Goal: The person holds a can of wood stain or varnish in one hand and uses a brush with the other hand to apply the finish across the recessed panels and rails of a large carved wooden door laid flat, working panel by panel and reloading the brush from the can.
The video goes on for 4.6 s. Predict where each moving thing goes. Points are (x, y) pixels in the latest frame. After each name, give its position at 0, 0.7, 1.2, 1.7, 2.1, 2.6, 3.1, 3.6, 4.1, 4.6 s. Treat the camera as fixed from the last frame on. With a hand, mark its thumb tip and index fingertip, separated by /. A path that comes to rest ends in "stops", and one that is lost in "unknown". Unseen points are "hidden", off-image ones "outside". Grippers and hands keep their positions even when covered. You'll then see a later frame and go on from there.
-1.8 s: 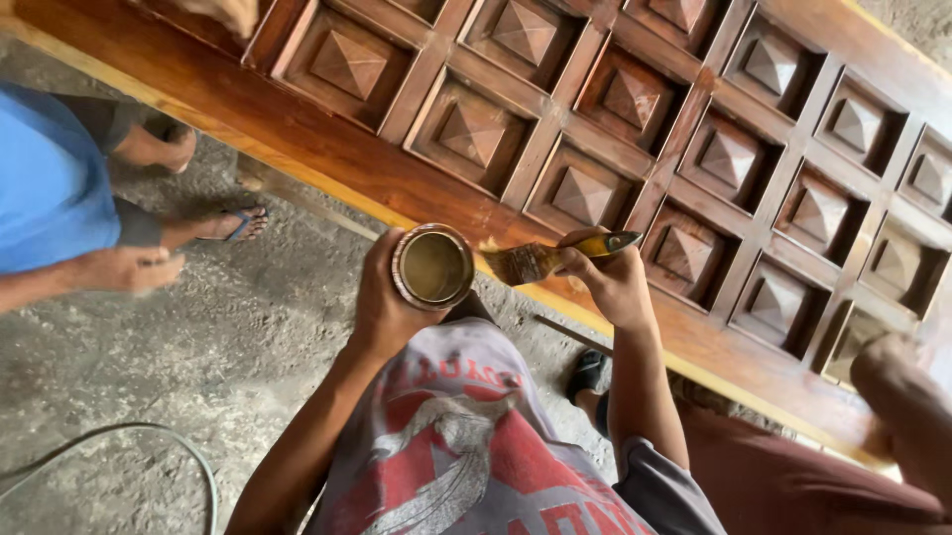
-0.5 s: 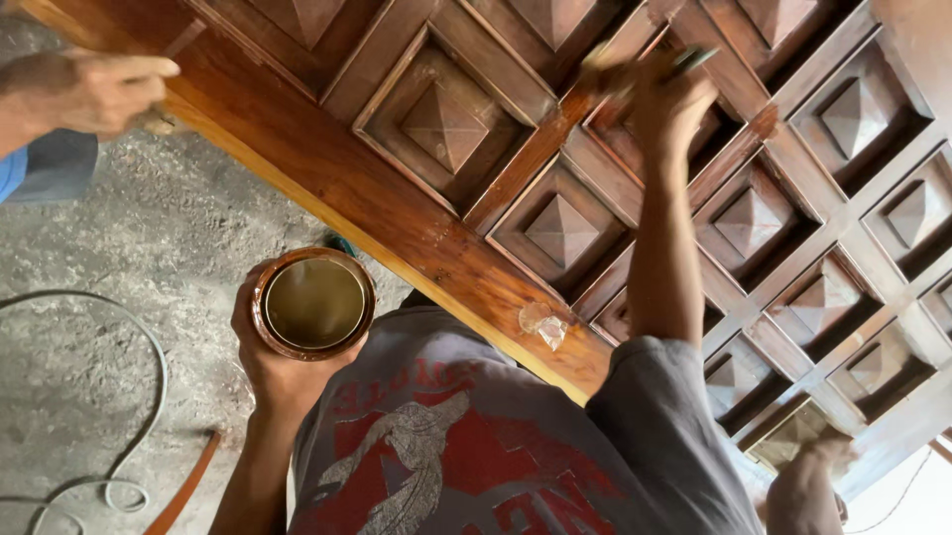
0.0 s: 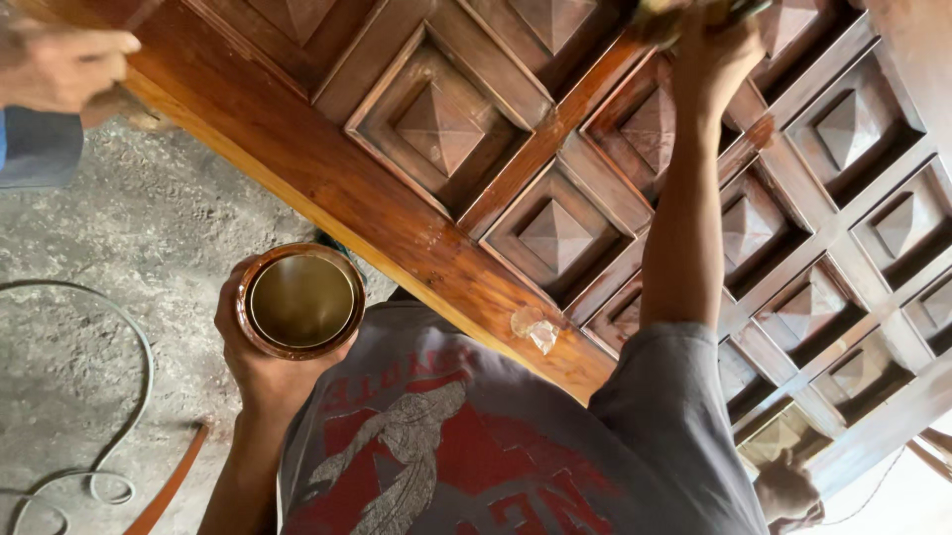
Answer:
open can of varnish: (300, 300) (252, 313) (235, 339) (193, 362) (192, 402) (302, 395) (257, 345) (310, 318) (327, 278) (321, 274)
paintbrush with yellow and black handle: (696, 15) (491, 196) (475, 252) (535, 237) (508, 312) (532, 401) (636, 273) (628, 181) (655, 211) (648, 213)
left hand: (355, 326)/(236, 279) (316, 333)/(179, 290) (299, 355)/(158, 322) (254, 381)/(118, 346) (272, 425)/(227, 361) (327, 434)/(306, 371) (315, 360)/(215, 316) (358, 341)/(269, 293) (360, 318)/(284, 237) (352, 315)/(284, 238)
right hand: (699, 2)/(695, 34) (510, 162)/(524, 166) (488, 224)/(492, 229) (517, 243)/(523, 251) (507, 318)/(514, 311) (533, 408)/(541, 398) (640, 274)/(637, 268) (612, 169)/(607, 172) (634, 193)/(643, 180) (642, 202)/(644, 202)

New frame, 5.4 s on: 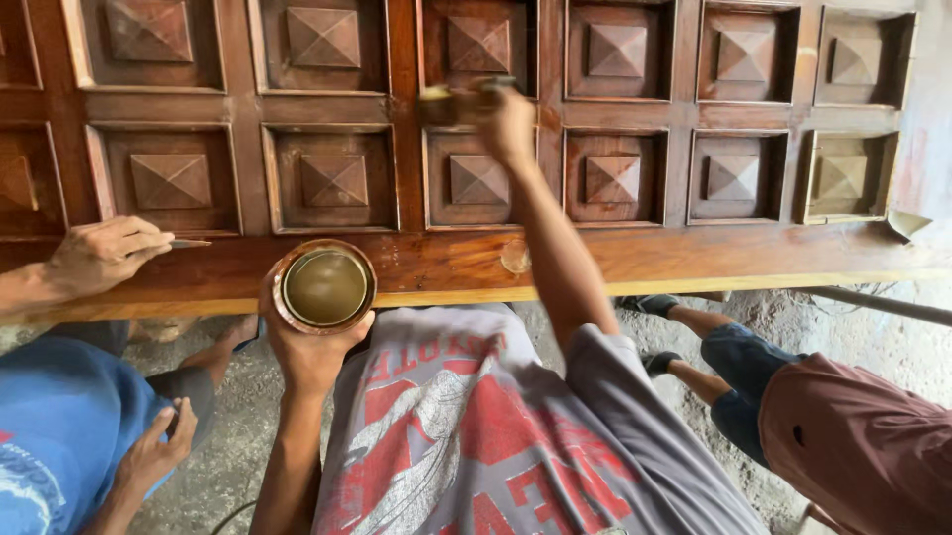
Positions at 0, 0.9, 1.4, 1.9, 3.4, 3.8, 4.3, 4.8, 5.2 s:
open can of varnish: (324, 287) (439, 254) (441, 247) (378, 251) (322, 293) (323, 297) (336, 294) (325, 305) (325, 314)
paintbrush with yellow and black handle: (466, 98) (447, 234) (487, 216) (514, 155) (520, 154) (477, 151) (501, 130) (452, 145) (447, 150)
left hand: (369, 309)/(283, 268) (447, 279)/(401, 217) (446, 277)/(399, 216) (413, 277)/(335, 226) (366, 311)/(276, 275) (365, 318)/(278, 280) (375, 315)/(297, 271) (369, 325)/(275, 290) (370, 331)/(272, 303)
right hand: (471, 94)/(474, 82) (433, 244)/(448, 232) (474, 223)/(480, 221) (516, 155)/(514, 152) (514, 159)/(509, 138) (484, 155)/(483, 140) (504, 134)/(505, 127) (452, 147)/(458, 149) (437, 161)/(446, 167)

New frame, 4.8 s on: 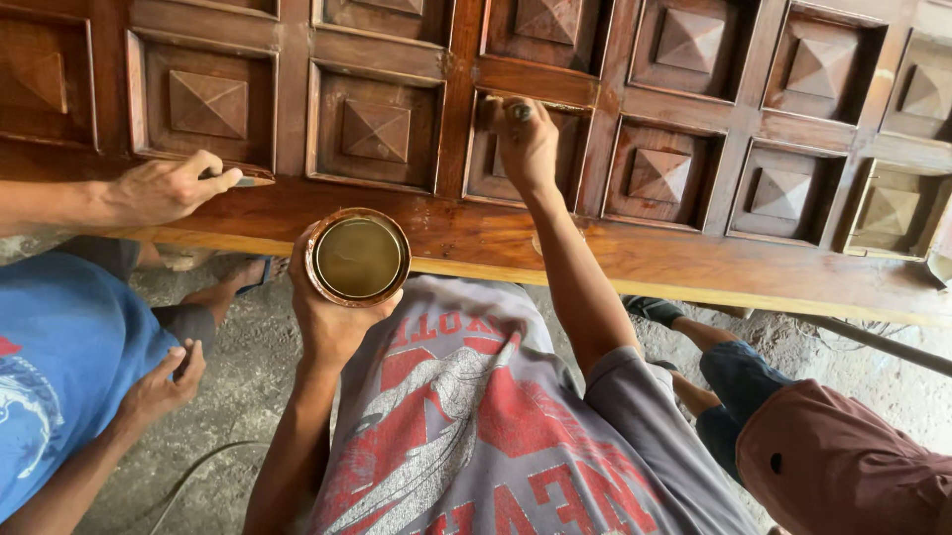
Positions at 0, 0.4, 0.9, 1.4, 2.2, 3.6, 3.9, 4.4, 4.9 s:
open can of varnish: (357, 257) (355, 266) (354, 272) (361, 270) (361, 276) (365, 261) (372, 253) (372, 255) (381, 254)
paintbrush with yellow and black handle: (506, 111) (498, 116) (482, 125) (488, 153) (478, 146) (556, 171) (571, 176) (527, 205) (581, 133)
left hand: (397, 285)/(310, 233) (396, 292)/(305, 246) (397, 294)/(308, 250) (403, 294)/(313, 248) (407, 301)/(317, 254) (408, 288)/(323, 229) (408, 286)/(332, 226) (410, 288)/(333, 226) (419, 286)/(337, 225)
right hand: (505, 114)/(511, 117) (486, 127)/(494, 134) (477, 130)/(484, 131) (497, 143)/(501, 144) (476, 154)/(474, 146) (532, 169)/(539, 176) (550, 175)/(562, 179) (519, 221)/(512, 206) (584, 134)/(589, 131)

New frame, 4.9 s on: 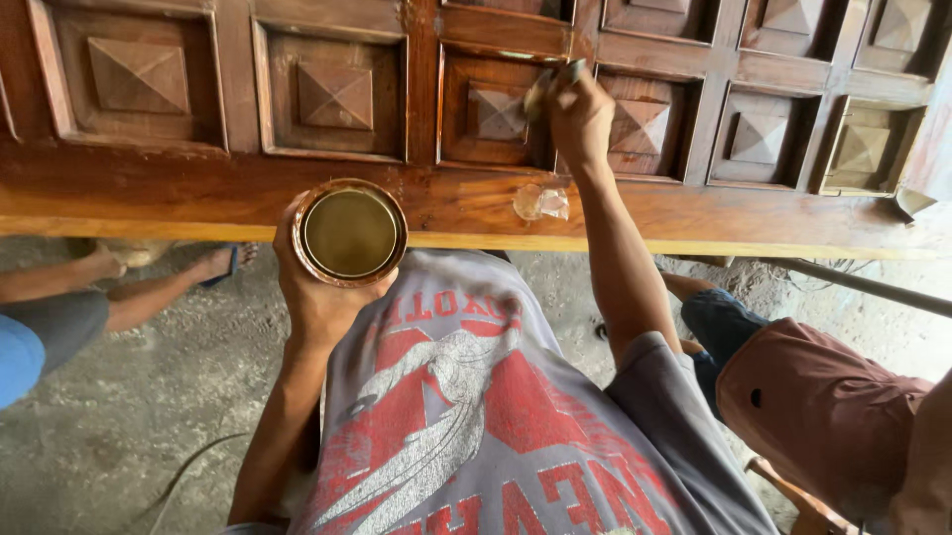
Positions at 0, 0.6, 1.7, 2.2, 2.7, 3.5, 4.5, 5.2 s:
open can of varnish: (348, 232) (325, 243) (319, 245) (337, 245) (331, 239) (321, 235) (288, 263) (265, 286)
paintbrush with yellow and black handle: (552, 86) (549, 124) (521, 113) (478, 105) (514, 152) (527, 100) outside outside
left hand: (392, 263)/(295, 204) (379, 264)/(265, 221) (370, 263)/(257, 223) (385, 271)/(281, 219) (378, 265)/(276, 213) (372, 264)/(275, 210) (342, 279)/(226, 248) (322, 293)/(200, 279)
right hand: (555, 87)/(560, 83) (532, 110)/(541, 116) (537, 109)/(529, 107) (483, 92)/(487, 92) (532, 141)/(534, 139) (525, 102)/(523, 89) outside (366, 6)/outside

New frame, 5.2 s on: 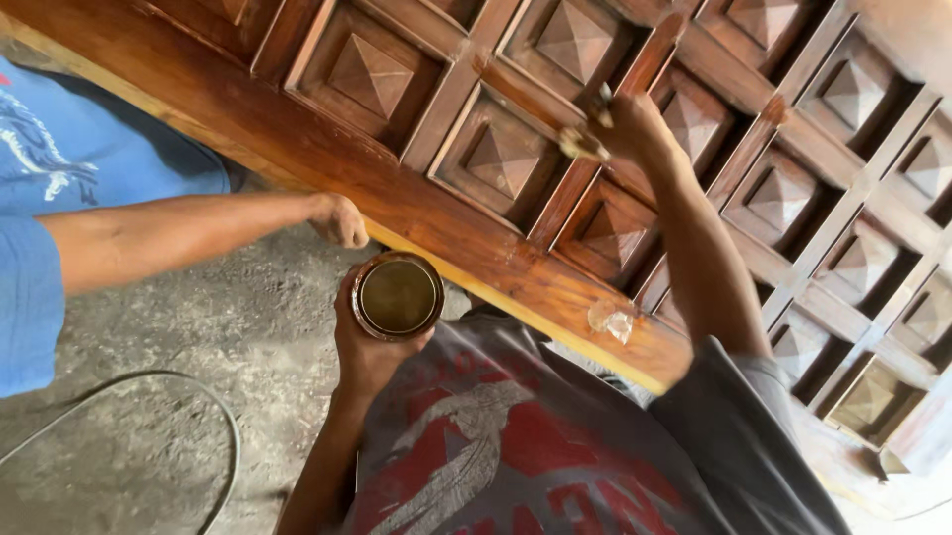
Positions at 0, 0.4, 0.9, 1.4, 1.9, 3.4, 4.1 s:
open can of varnish: (396, 296) (398, 290) (400, 290) (417, 282) (453, 294) (417, 275) (344, 280)
paintbrush with yellow and black handle: (592, 125) (512, 65) (551, 80) (579, 203) (580, 270) (536, 214) (475, 139)
left hand: (432, 321)/(354, 268) (432, 319)/(355, 260) (434, 318)/(358, 264) (450, 310)/(384, 254) (476, 315)/(421, 267) (448, 302)/(389, 247) (390, 306)/(296, 260)
right hand: (569, 121)/(581, 114) (512, 69)/(512, 66) (543, 92)/(555, 84) (580, 207)/(574, 203) (565, 279)/(568, 268) (542, 206)/(536, 201) (474, 127)/(478, 128)

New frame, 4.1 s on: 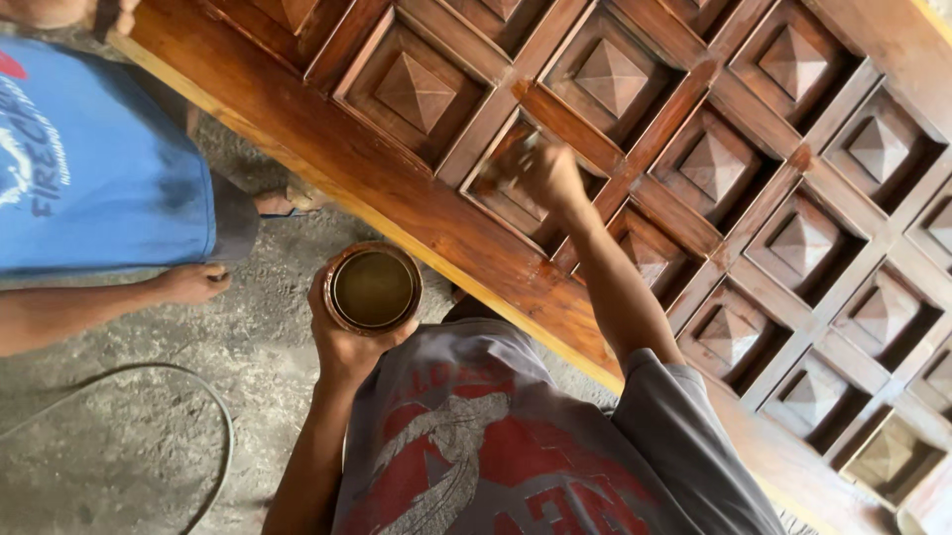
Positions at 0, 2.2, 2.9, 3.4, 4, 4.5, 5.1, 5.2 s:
open can of varnish: (372, 288) (311, 220) (314, 218) (288, 187) (262, 174) (278, 160) (304, 144) (300, 142)
paintbrush with yellow and black handle: (509, 163) (570, 37) (459, 188) (507, 190) (557, 212) (555, 226) (501, 198) (534, 143)
left hand: (414, 318)/(328, 265) (357, 258)/(260, 188) (357, 257)/(269, 183) (325, 236)/(242, 146) (301, 227)/(228, 131) (312, 215)/(236, 118) (331, 202)/(275, 97) (329, 199)/(272, 98)
right hand: (509, 152)/(513, 153) (564, 17)/(565, 27) (464, 186)/(464, 179) (510, 170)/(518, 181) (559, 187)/(559, 199) (543, 202)/(547, 216) (511, 195)/(517, 196) (524, 148)/(527, 153)

